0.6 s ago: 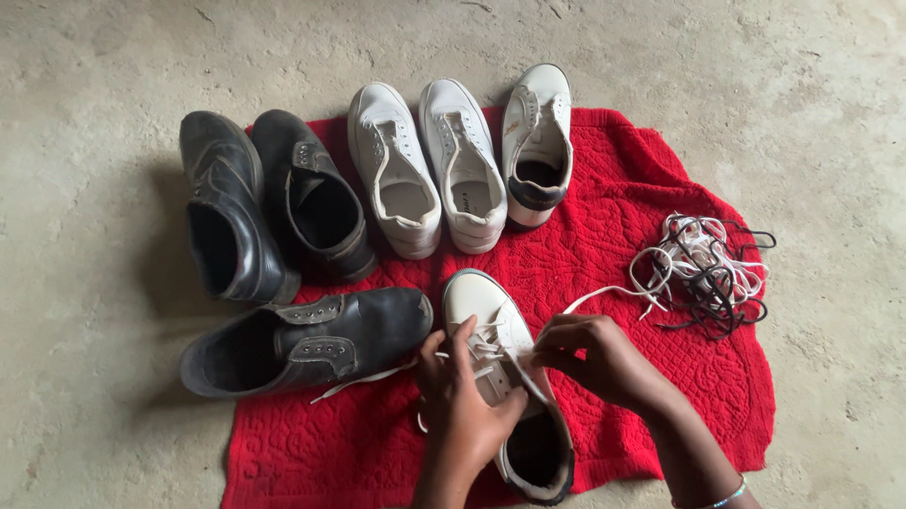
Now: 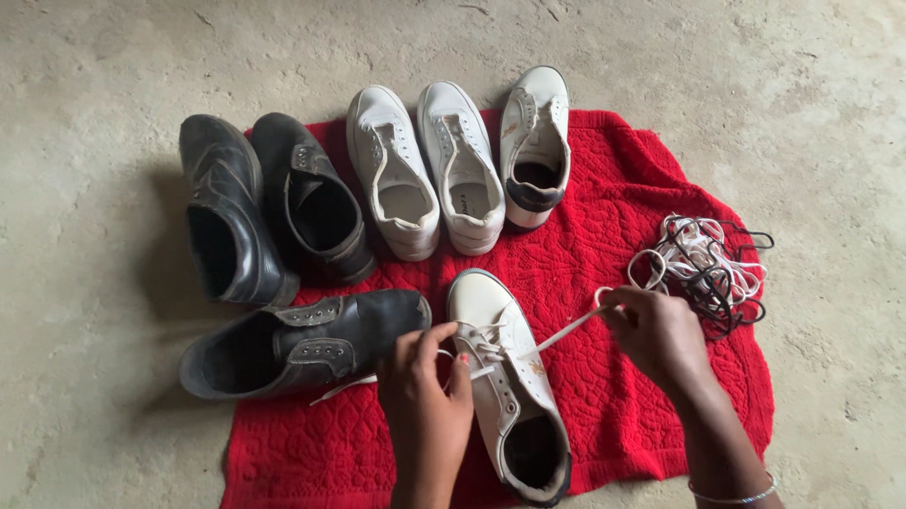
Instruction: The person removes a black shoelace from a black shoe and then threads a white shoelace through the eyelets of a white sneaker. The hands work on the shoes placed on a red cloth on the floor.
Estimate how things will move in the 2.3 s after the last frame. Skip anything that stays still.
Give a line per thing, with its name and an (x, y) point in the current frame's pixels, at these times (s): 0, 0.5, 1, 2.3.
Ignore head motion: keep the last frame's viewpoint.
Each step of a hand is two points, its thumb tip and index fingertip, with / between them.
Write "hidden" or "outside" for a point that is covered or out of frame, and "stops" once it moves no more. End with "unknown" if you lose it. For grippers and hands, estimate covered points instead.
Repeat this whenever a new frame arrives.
white shoelace: (559, 335) (543, 347) (535, 337) (592, 354)
left hand: (470, 360)/(453, 325) (506, 379)/(467, 332) (464, 349)/(472, 367) (611, 440)/(605, 397)
right hand: (601, 317)/(602, 307) (529, 339)/(521, 345) (527, 325)/(529, 353) (601, 289)/(592, 286)

